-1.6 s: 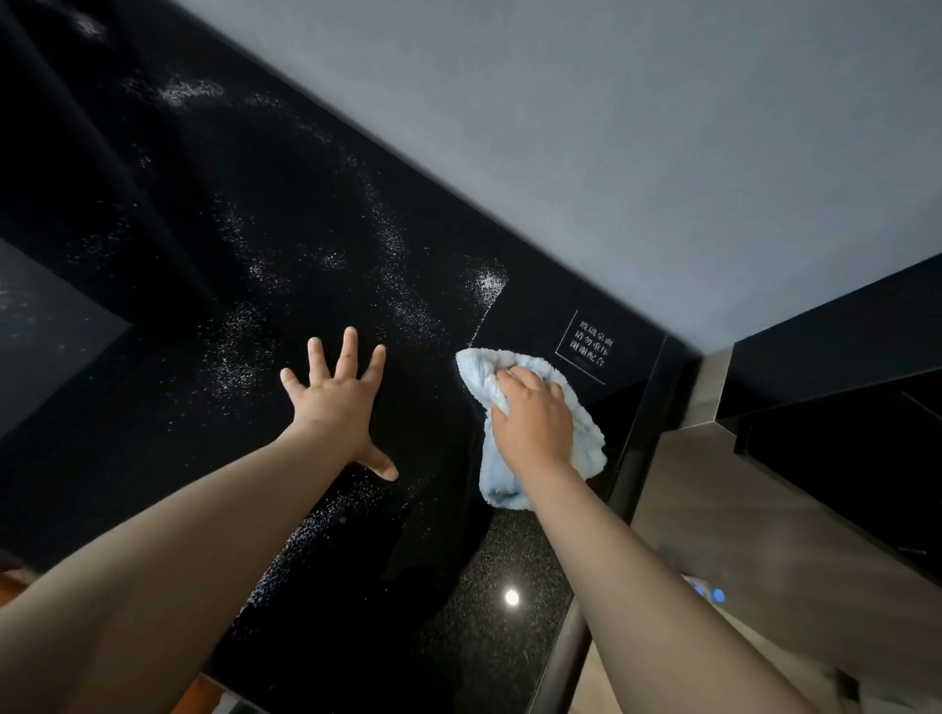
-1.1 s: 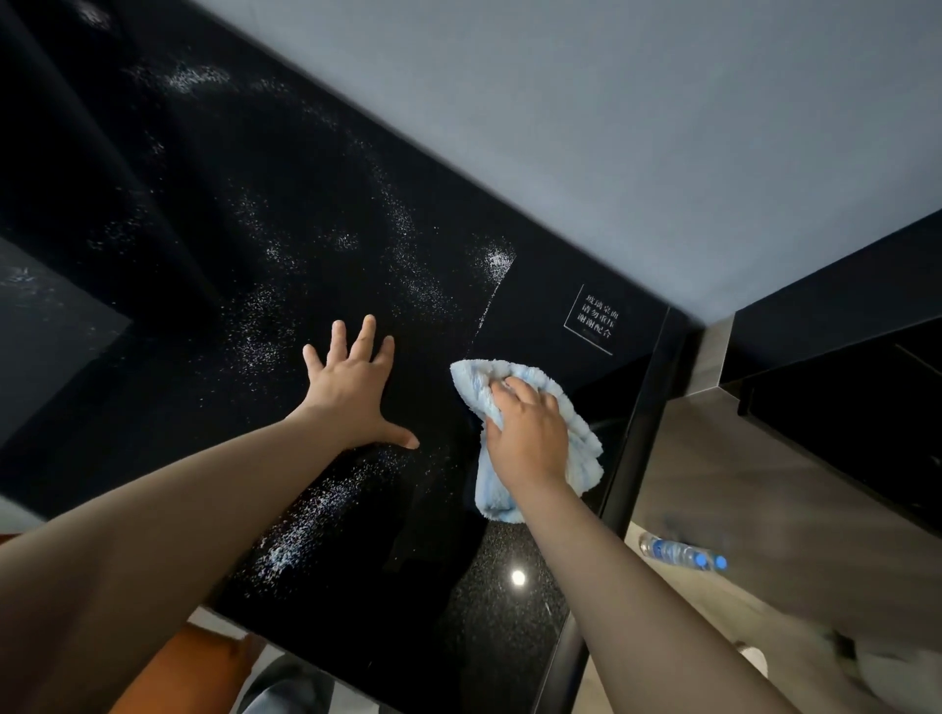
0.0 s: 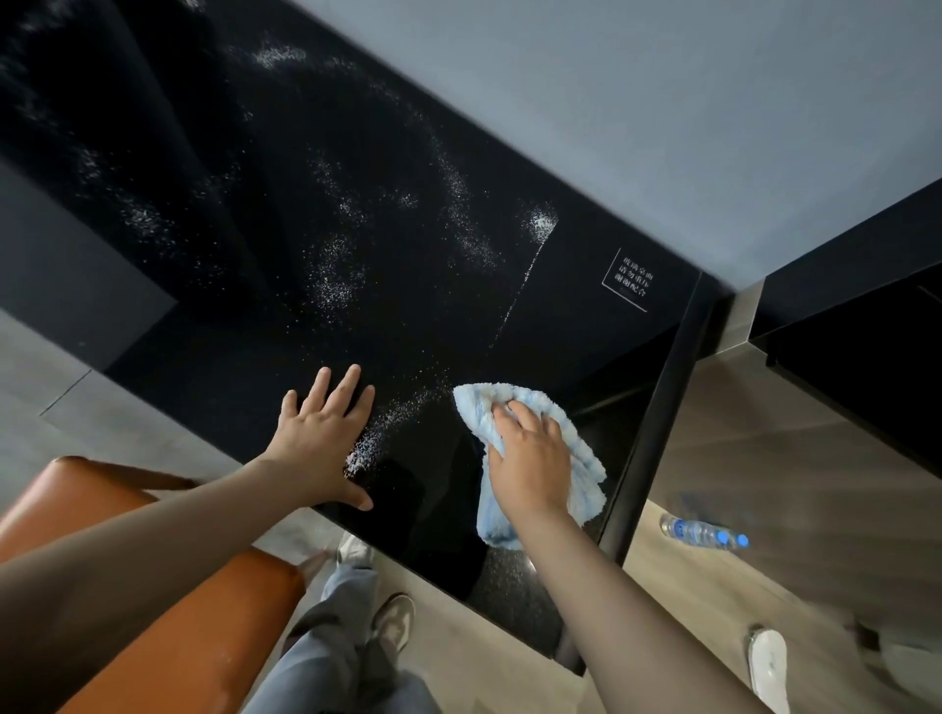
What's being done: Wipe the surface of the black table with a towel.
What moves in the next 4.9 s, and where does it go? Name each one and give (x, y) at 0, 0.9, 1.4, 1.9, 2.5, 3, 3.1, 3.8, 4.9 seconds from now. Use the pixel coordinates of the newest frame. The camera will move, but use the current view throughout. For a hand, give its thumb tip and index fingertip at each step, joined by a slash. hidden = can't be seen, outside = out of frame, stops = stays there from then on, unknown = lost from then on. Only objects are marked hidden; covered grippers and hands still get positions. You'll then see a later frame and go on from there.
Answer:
light blue towel: (530, 462) (508, 520) (484, 582) (460, 632) (494, 601) (571, 433) (585, 397) (608, 266) (596, 232)
left hand: (376, 505)/(371, 380) (372, 506)/(372, 380) (372, 507)/(373, 381) (369, 508)/(369, 381) (363, 506)/(364, 388) (417, 396)/(400, 314) (432, 372)/(416, 299) (457, 328)/(453, 238) (449, 336)/(447, 245)
right hand: (493, 443)/(498, 401) (468, 496)/(471, 449) (437, 562)/(444, 510) (418, 605)/(424, 551) (477, 555)/(487, 513) (557, 387)/(563, 363) (573, 351)/(577, 329) (596, 227)/(604, 214) (572, 203)/(577, 195)

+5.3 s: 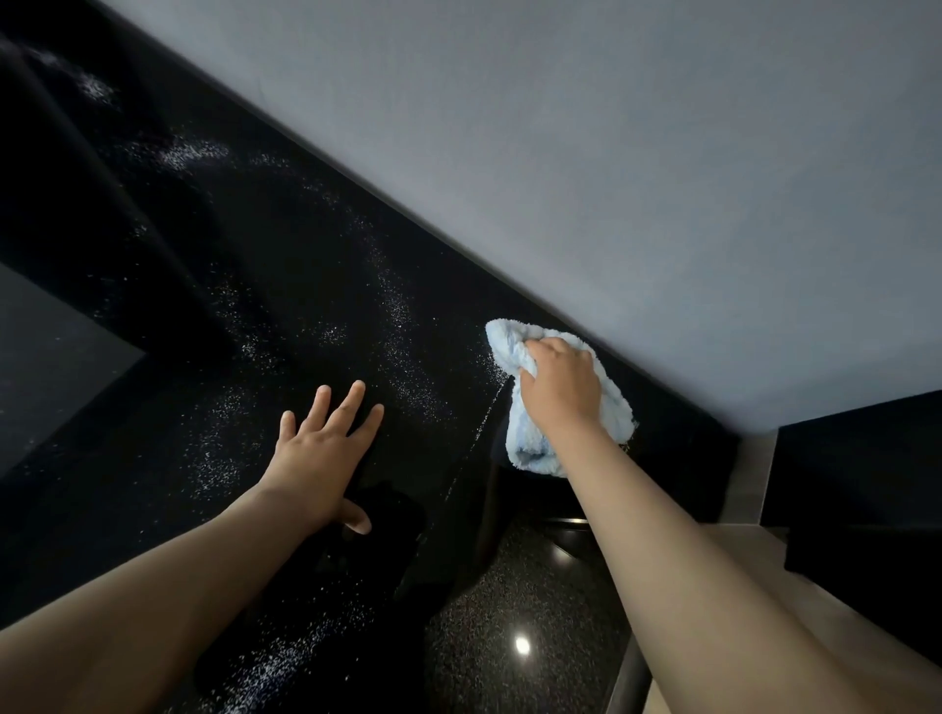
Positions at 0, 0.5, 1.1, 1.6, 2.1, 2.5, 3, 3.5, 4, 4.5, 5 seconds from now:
light blue towel: (556, 397) (540, 438) (512, 499) (490, 546) (462, 612) (432, 679) outside outside outside outside outside
left hand: (371, 528)/(377, 397) (370, 531)/(377, 398) (369, 530)/(376, 399) (315, 593)/(321, 467) (268, 626)/(298, 489) (265, 626)/(297, 490) outside/(214, 608) outside/(176, 655) outside/(178, 655) stops
right hand: (528, 368)/(528, 346) (503, 410)/(508, 380) (472, 472)/(481, 434) (448, 517)/(459, 474) (417, 580)/(430, 531) (382, 649)/(402, 587) outside/(353, 667) outside outside outside outside

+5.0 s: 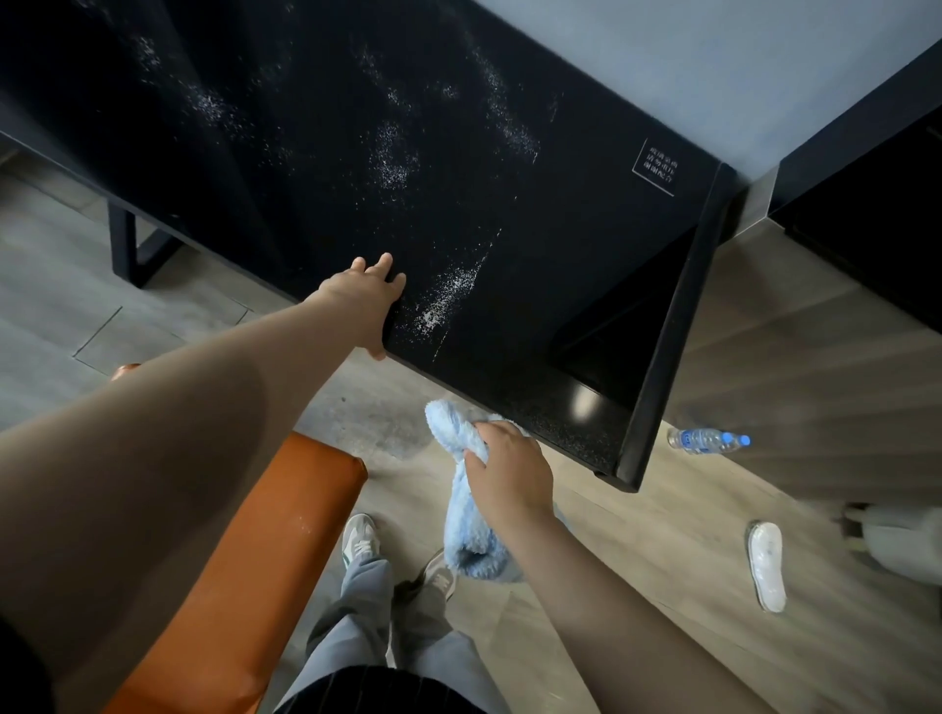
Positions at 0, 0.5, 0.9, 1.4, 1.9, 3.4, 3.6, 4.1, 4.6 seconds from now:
light blue towel: (486, 496) (502, 461) (536, 307) (586, 137) (596, 100) (569, 163) (564, 177) (549, 212) (533, 250)
left hand: (379, 359)/(402, 269) (389, 346)/(404, 270) (395, 303)/(396, 244) (449, 191)/(440, 134) (467, 194)/(459, 113) (460, 192)/(457, 118) (433, 216)/(428, 144) (403, 255)/(400, 174) (372, 302)/(377, 212)
right hand: (469, 445)/(473, 423) (493, 407)/(488, 389) (528, 249)/(527, 237) (577, 87)/(578, 77) (593, 61)/(592, 58) (540, 143)/(537, 128) (535, 158)/(531, 139) (516, 195)/(515, 171) (499, 233)/(497, 205)

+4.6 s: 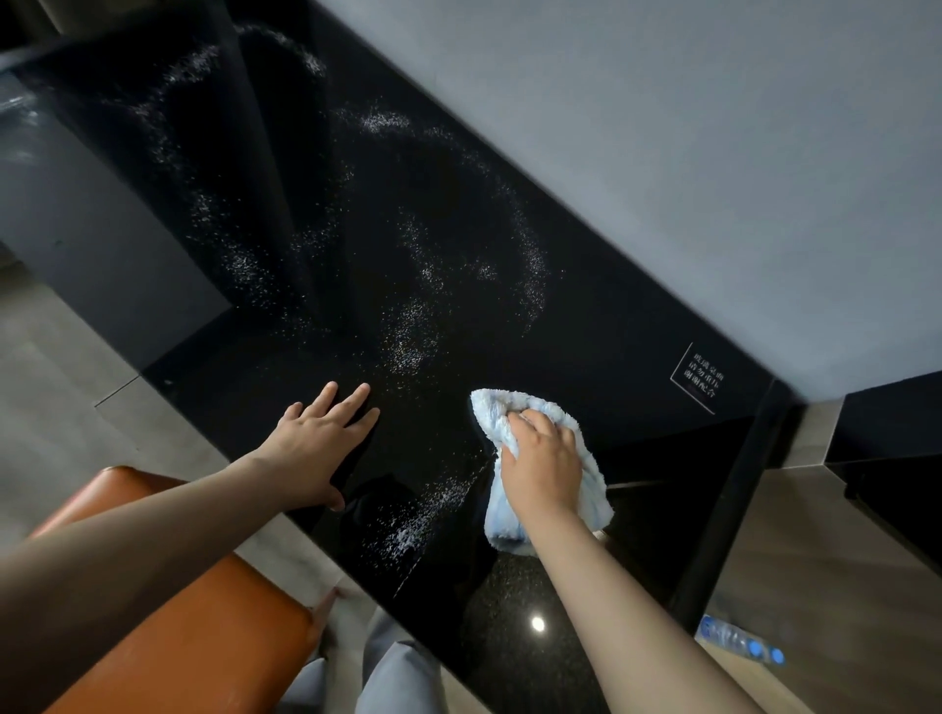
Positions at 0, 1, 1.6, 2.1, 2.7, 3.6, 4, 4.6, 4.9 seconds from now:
light blue towel: (540, 470) (488, 551) (465, 578) (447, 611) (428, 658) outside (418, 694) (546, 412) (607, 320)
left hand: (346, 507)/(378, 401) (319, 540)/(346, 434) (306, 525)/(332, 441) (308, 526)/(332, 443) (307, 529)/(331, 442) (308, 528)/(331, 443) (309, 532)/(329, 444) (372, 415)/(376, 352) (433, 363)/(439, 286)
right hand: (505, 443)/(511, 407) (447, 523)/(457, 481) (427, 553)/(436, 507) (408, 584)/(417, 536) (383, 635)/(392, 577) (349, 696)/(364, 637) (418, 626)/(412, 602) (544, 361)/(548, 341) (605, 276)/(607, 259)

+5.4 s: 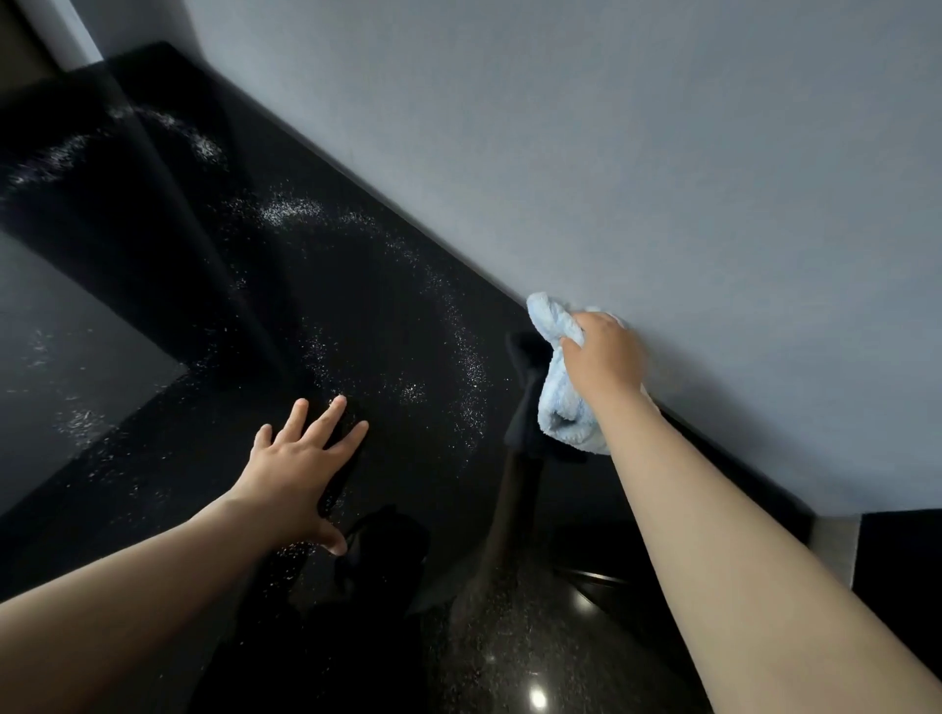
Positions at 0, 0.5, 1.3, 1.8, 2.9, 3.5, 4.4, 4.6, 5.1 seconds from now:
light blue towel: (580, 377) (571, 376) (547, 422) (527, 462) (463, 595) (419, 682) outside outside outside
left hand: (349, 552)/(363, 413) (351, 551)/(364, 413) (351, 552)/(363, 414) (348, 555)/(363, 416) (221, 703)/(244, 516) (215, 702)/(240, 518) outside/(132, 617) outside/(132, 617) outside/(127, 621)
right hand: (573, 338)/(570, 339) (544, 341)/(549, 332) (518, 393)/(513, 358) (494, 437)/(488, 397) (423, 567)/(419, 512) (376, 651)/(372, 585) outside outside outside

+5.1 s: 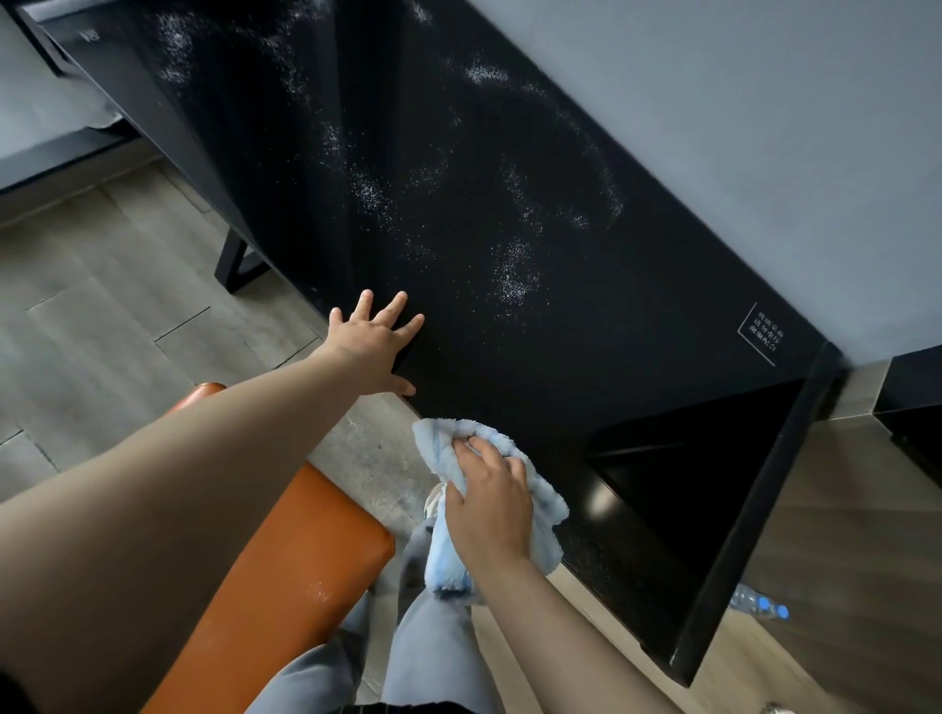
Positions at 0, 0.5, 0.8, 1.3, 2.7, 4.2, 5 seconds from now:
light blue towel: (489, 502) (460, 528) (510, 463) (628, 300) (661, 206) (625, 257) (602, 290)
left hand: (415, 390)/(421, 311) (408, 389)/(420, 314) (410, 385)/(419, 312) (461, 325)/(459, 261) (490, 271)/(482, 200) (490, 273)/(481, 203) (463, 300)/(459, 236)
right hand: (448, 480)/(455, 433) (437, 484)/(443, 447) (501, 424)/(504, 394) (628, 261)/(632, 241) (643, 176)/(643, 171) (599, 236)/(600, 213) (572, 274)/(575, 243)

